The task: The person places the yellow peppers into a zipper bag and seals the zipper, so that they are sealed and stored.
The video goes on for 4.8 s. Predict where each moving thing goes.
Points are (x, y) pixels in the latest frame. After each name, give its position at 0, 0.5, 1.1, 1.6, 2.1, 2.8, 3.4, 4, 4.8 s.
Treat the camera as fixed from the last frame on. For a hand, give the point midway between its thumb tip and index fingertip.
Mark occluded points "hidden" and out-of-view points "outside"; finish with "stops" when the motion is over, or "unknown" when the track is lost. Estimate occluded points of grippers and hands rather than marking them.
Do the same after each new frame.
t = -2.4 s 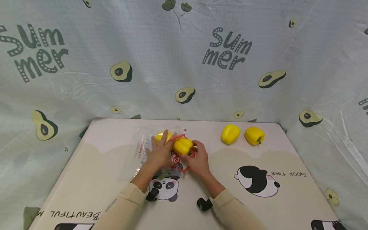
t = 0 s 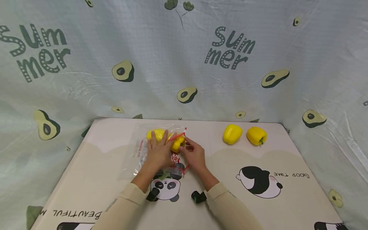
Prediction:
right hand: (179, 142) (178, 142) (176, 141) (183, 140) (191, 137) (211, 130) (232, 125) (236, 127) (229, 132)

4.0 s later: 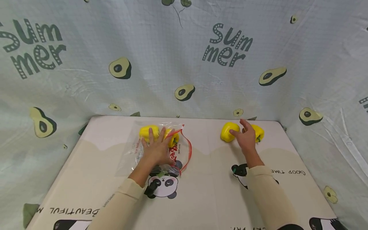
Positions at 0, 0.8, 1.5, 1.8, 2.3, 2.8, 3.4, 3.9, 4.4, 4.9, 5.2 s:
yellow bell pepper: (229, 132) (231, 130) (231, 130) (231, 130) (229, 128) (226, 128) (223, 129) (220, 133) (217, 137) (214, 141) (210, 145)
right hand: (233, 125) (227, 130) (230, 130) (230, 130) (228, 128) (225, 127) (223, 128) (219, 131) (217, 135) (213, 140) (209, 143)

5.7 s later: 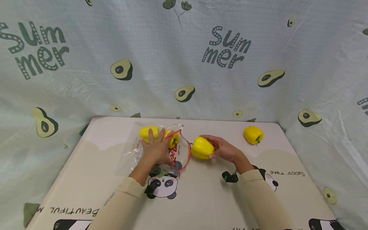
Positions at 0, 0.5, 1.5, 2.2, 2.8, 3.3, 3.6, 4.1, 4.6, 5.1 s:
yellow bell pepper: (202, 148) (187, 153) (177, 153) (176, 151) (175, 153) (175, 152) (175, 152) (175, 152) (172, 150) (170, 150)
right hand: (201, 147) (185, 152) (177, 153) (177, 150) (175, 151) (176, 151) (177, 150) (176, 151) (172, 151) (170, 151)

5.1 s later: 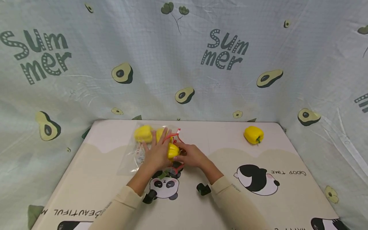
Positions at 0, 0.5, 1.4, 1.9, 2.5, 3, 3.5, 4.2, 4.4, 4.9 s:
yellow bell pepper: (171, 151) (171, 151) (168, 152) (162, 150) (154, 146) stops
right hand: (171, 152) (172, 152) (170, 152) (168, 154) (167, 154) (182, 146) (193, 141) (210, 135) (217, 134) (234, 131)

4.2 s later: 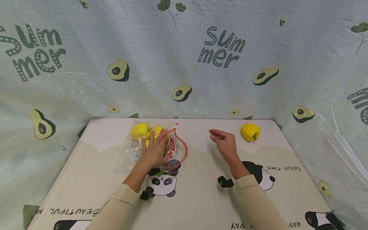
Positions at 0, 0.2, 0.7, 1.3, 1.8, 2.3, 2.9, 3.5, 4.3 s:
yellow bell pepper: (250, 132) (250, 132) (250, 132) (249, 131) (249, 131) (249, 132) (244, 135) (240, 137) (232, 140)
right hand: (208, 133) (214, 132) (230, 128) (251, 126) (250, 131) (251, 133) (247, 135) (243, 137) (235, 139)

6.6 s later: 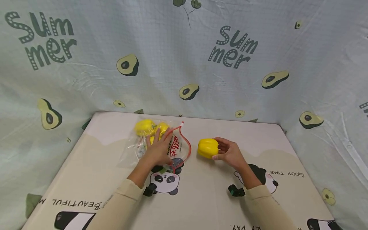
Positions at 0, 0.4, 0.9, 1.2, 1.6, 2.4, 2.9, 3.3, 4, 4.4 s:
yellow bell pepper: (208, 148) (200, 149) (188, 150) (183, 149) (179, 148) (179, 147) (178, 147) (177, 146) (174, 147) (172, 147)
right hand: (210, 148) (202, 149) (189, 150) (184, 148) (179, 147) (178, 146) (178, 146) (177, 145) (174, 146) (173, 146)

